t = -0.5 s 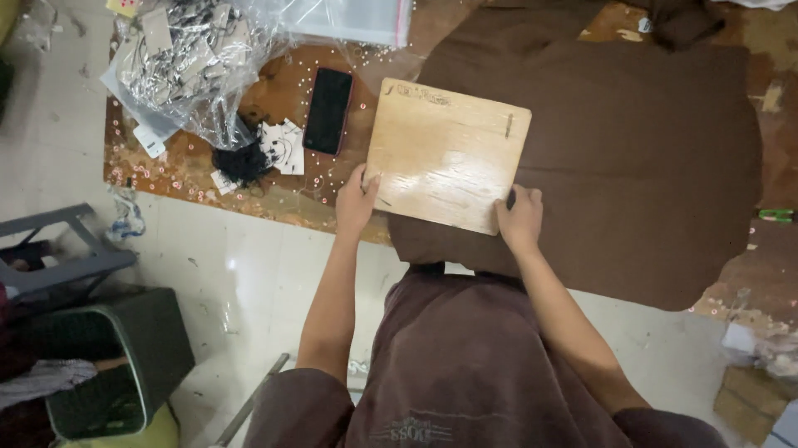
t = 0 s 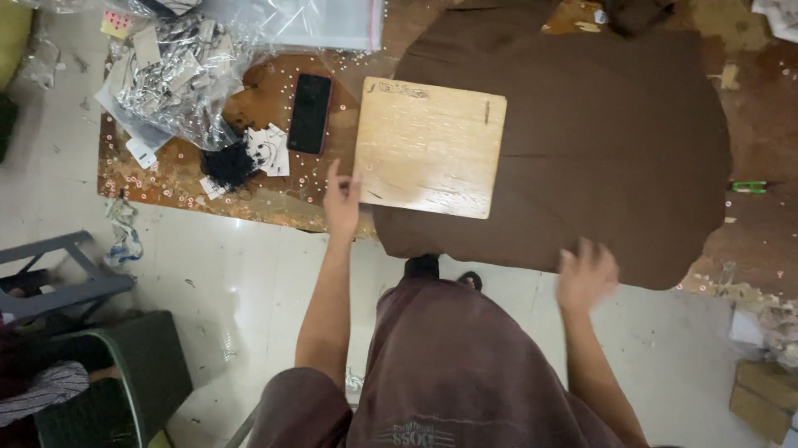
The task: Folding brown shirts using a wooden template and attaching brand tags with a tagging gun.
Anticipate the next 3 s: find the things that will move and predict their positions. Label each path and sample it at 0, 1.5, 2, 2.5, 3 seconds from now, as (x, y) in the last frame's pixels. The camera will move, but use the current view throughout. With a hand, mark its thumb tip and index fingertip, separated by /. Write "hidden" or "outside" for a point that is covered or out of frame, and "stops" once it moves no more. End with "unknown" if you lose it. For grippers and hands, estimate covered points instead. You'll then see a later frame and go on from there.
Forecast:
brown long-sleeved shirt: (567, 149) (558, 144) (566, 140) (562, 129) (556, 137)
left hand: (350, 178)/(335, 165) (371, 200)/(355, 182) (463, 200)/(440, 184) (465, 188)/(462, 168) (440, 44)/(431, 32)
right hand: (569, 254)/(585, 244) (588, 235)/(606, 218) (516, 221)/(524, 176) (647, 161)/(630, 134) (682, 64)/(698, 43)

